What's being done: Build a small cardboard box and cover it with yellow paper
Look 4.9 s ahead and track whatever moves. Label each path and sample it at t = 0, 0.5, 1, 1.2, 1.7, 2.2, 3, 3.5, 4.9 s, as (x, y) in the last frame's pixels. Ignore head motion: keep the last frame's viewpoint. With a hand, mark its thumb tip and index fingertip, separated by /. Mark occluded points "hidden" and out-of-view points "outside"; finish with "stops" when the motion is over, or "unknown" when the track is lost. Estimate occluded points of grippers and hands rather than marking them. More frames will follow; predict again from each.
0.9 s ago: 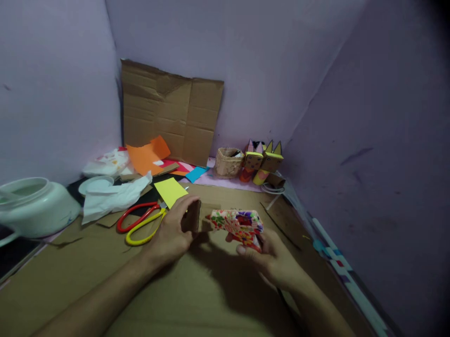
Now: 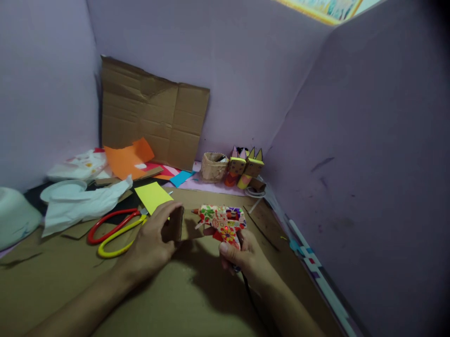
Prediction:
left hand: (178, 234)/(181, 206) (173, 239)/(185, 209) (175, 240)/(185, 209) (177, 239)/(185, 209) (172, 239)/(184, 209) (171, 237)/(183, 208) (170, 239)/(185, 208) stops
right hand: (217, 244)/(209, 236) (213, 246)/(210, 237) (214, 248)/(215, 248) (214, 247)/(214, 245) (214, 247)/(211, 239) (214, 247)/(214, 242) (216, 245)/(212, 235) (210, 254)/(208, 245) (219, 249)/(225, 252)

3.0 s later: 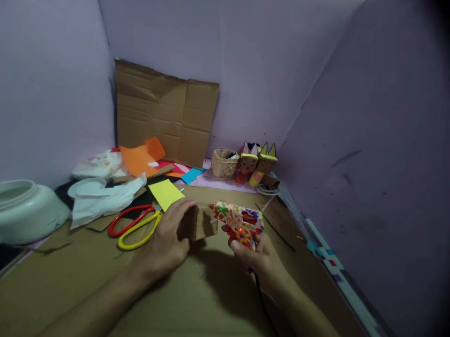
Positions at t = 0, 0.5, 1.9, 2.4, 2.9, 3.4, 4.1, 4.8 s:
floral patterned hot glue gun: (240, 221) (233, 227) (237, 222) (239, 221) (241, 220) (238, 222) (235, 227) (243, 220)
small brown cardboard box: (198, 223) (197, 224) (197, 220) (197, 219) (196, 218) (193, 212) (188, 204) (197, 217)
left hand: (183, 234)/(196, 205) (181, 236)/(196, 205) (180, 233)/(193, 203) (182, 230)/(192, 201) (187, 229)/(190, 199) (186, 224)/(184, 195) (182, 219)/(176, 189) (185, 228)/(189, 198)
right hand: (229, 242)/(224, 232) (223, 251)/(220, 241) (231, 246)/(238, 249) (232, 242)/(238, 246) (232, 241)/(239, 246) (234, 247)/(240, 248) (230, 251)/(239, 254) (235, 241)/(241, 246)

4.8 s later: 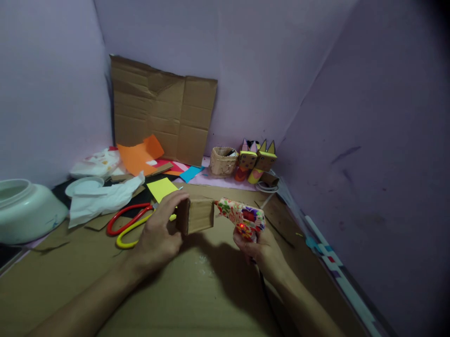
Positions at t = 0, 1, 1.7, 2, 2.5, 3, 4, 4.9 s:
floral patterned hot glue gun: (243, 217) (247, 219) (229, 238) (229, 237) (233, 233) (235, 232) (226, 244) (241, 231)
small brown cardboard box: (196, 215) (194, 211) (191, 210) (191, 209) (190, 207) (190, 208) (193, 211) (197, 216)
left hand: (184, 226)/(188, 196) (184, 225)/(184, 194) (183, 223)/(183, 193) (185, 224)/(181, 193) (184, 223)/(178, 193) (184, 223)/(178, 192) (183, 224)/(184, 195) (189, 228)/(189, 198)
right hand: (235, 238)/(241, 243) (236, 247)/(236, 245) (224, 258)/(229, 260) (227, 255)/(235, 260) (230, 249)/(238, 254) (232, 247)/(235, 252) (223, 261)/(230, 266) (229, 250)/(227, 246)

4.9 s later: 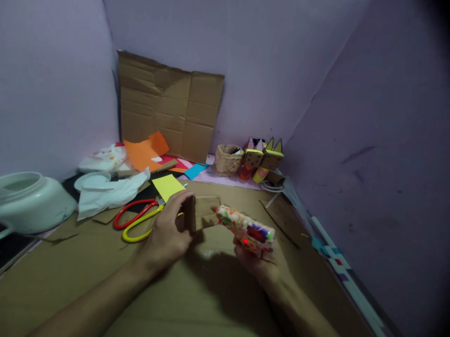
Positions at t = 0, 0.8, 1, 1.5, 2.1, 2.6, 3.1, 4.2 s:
floral patterned hot glue gun: (246, 229) (262, 206) (254, 209) (254, 210) stops
small brown cardboard box: (202, 213) (210, 222) (214, 226) stops
yellow paper sheet: (168, 187) (168, 187) (168, 187) (177, 194) (175, 167) (206, 183) (224, 201) (240, 208)
left hand: (193, 224)/(194, 195) (204, 234)/(199, 204) (207, 241)/(205, 208) (170, 183)/(160, 184) (166, 168)/(161, 159) (194, 193)/(189, 185) (201, 195)/(194, 197) (217, 218)/(209, 228)
right hand: (233, 248)/(232, 244) (252, 218)/(254, 222) (245, 216)/(250, 219) (255, 222)/(257, 224) (260, 213)/(258, 207) (246, 201)/(241, 203) (238, 210)/(235, 218) (244, 213)/(243, 208)

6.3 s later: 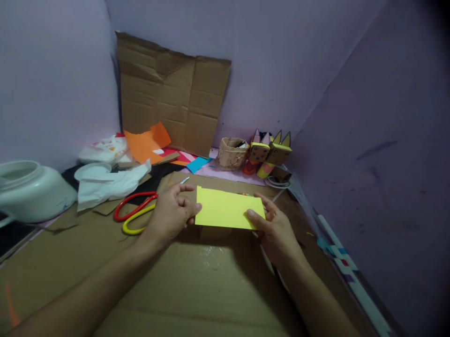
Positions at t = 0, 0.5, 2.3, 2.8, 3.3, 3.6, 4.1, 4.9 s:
small brown cardboard box: (214, 231) (214, 231) (214, 231) (210, 234) (215, 233) (219, 233) (224, 232) (216, 231)
yellow paper sheet: (229, 209) (231, 211) (235, 214) (238, 214) (237, 214) (233, 214) (233, 212) (231, 211)
left hand: (206, 204)/(194, 190) (205, 206)/(198, 196) (187, 190)/(187, 190) (201, 245)/(214, 209) unknown
right hand: (248, 209)/(253, 194) (243, 213)/(249, 198) (243, 217)/(249, 202) (245, 217)/(250, 201) (243, 217)/(250, 203) (242, 216)/(249, 203) (245, 211)/(257, 197) (268, 209)/(271, 198)

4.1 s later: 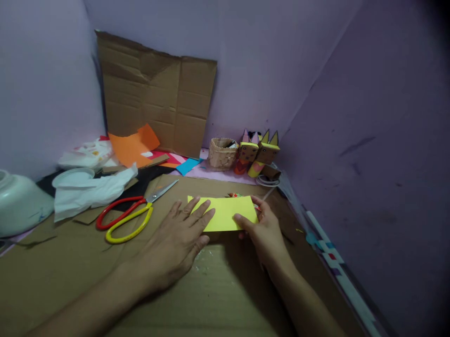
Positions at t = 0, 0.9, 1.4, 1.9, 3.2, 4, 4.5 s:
small brown cardboard box: (213, 235) (205, 235) (207, 234) (172, 217) (201, 248) stops
yellow paper sheet: (222, 213) (219, 213) (220, 215) (218, 215) (224, 223) (215, 225) (217, 226)
left hand: (205, 235)/(216, 212) (196, 233)/(193, 190) (196, 237)/(197, 205) (186, 227)/(183, 191) (201, 246)/(208, 210) (199, 258)/(209, 213) (198, 249)/(208, 222)
right hand: (234, 213)/(247, 197) (256, 210)/(259, 198) (219, 264)/(218, 266) (270, 214)/(268, 197) (246, 228)/(263, 196) (242, 248)/(214, 240) (217, 276)/(211, 242)

